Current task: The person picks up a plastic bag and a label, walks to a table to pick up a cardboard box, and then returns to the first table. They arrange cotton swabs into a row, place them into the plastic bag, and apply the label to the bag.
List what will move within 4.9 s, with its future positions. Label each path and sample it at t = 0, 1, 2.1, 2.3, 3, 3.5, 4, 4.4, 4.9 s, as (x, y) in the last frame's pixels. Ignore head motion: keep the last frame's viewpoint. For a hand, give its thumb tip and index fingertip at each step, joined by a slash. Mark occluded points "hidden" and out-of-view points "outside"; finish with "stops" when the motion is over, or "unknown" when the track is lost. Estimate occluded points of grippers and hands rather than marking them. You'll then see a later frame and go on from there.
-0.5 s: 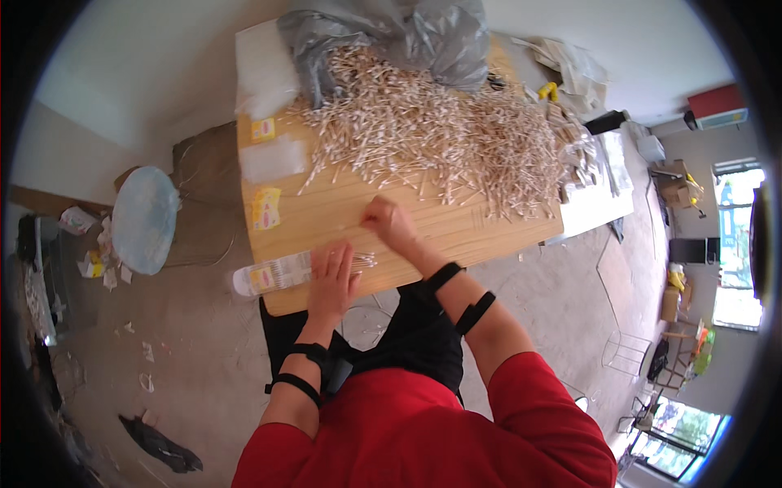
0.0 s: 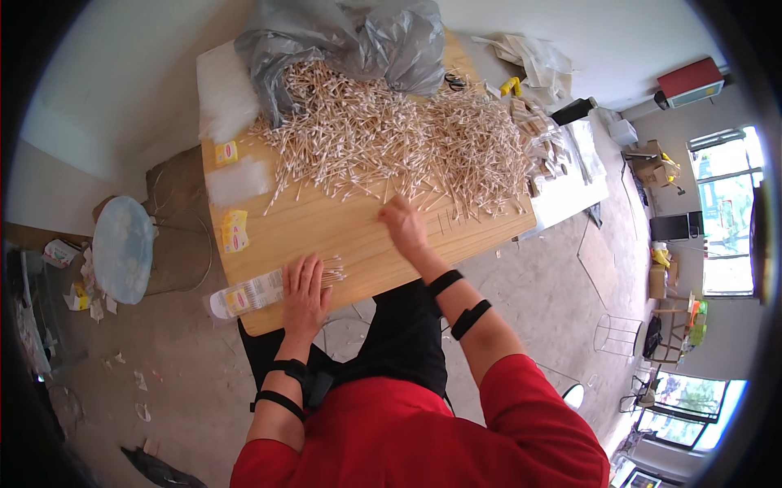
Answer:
row of cotton swabs: (332, 271) (332, 271) (332, 271) (332, 271) (329, 265) (326, 270) (317, 273) stops
right hand: (382, 219)/(383, 214) (376, 227)/(373, 218) (380, 224)/(378, 219) (365, 220)/(365, 216) (360, 241)/(359, 235) (345, 264)/(333, 248) (339, 259)/(332, 245) (347, 253)/(344, 238) (341, 256)/(332, 240)

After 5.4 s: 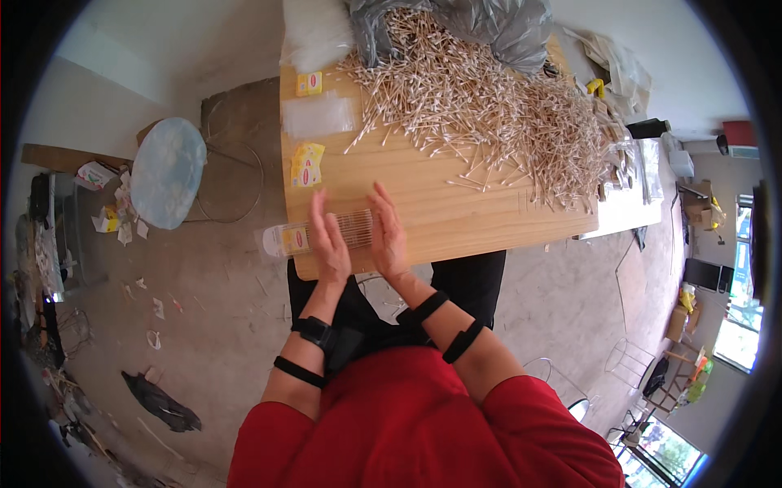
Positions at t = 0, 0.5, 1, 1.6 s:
left hand: (330, 216)/(319, 192) (365, 283)/(340, 244) (367, 265)/(350, 214) (336, 264)/(304, 216)
right hand: (377, 217)/(370, 198) (356, 242)/(358, 207) (366, 237)/(363, 207) (368, 236)/(366, 206)

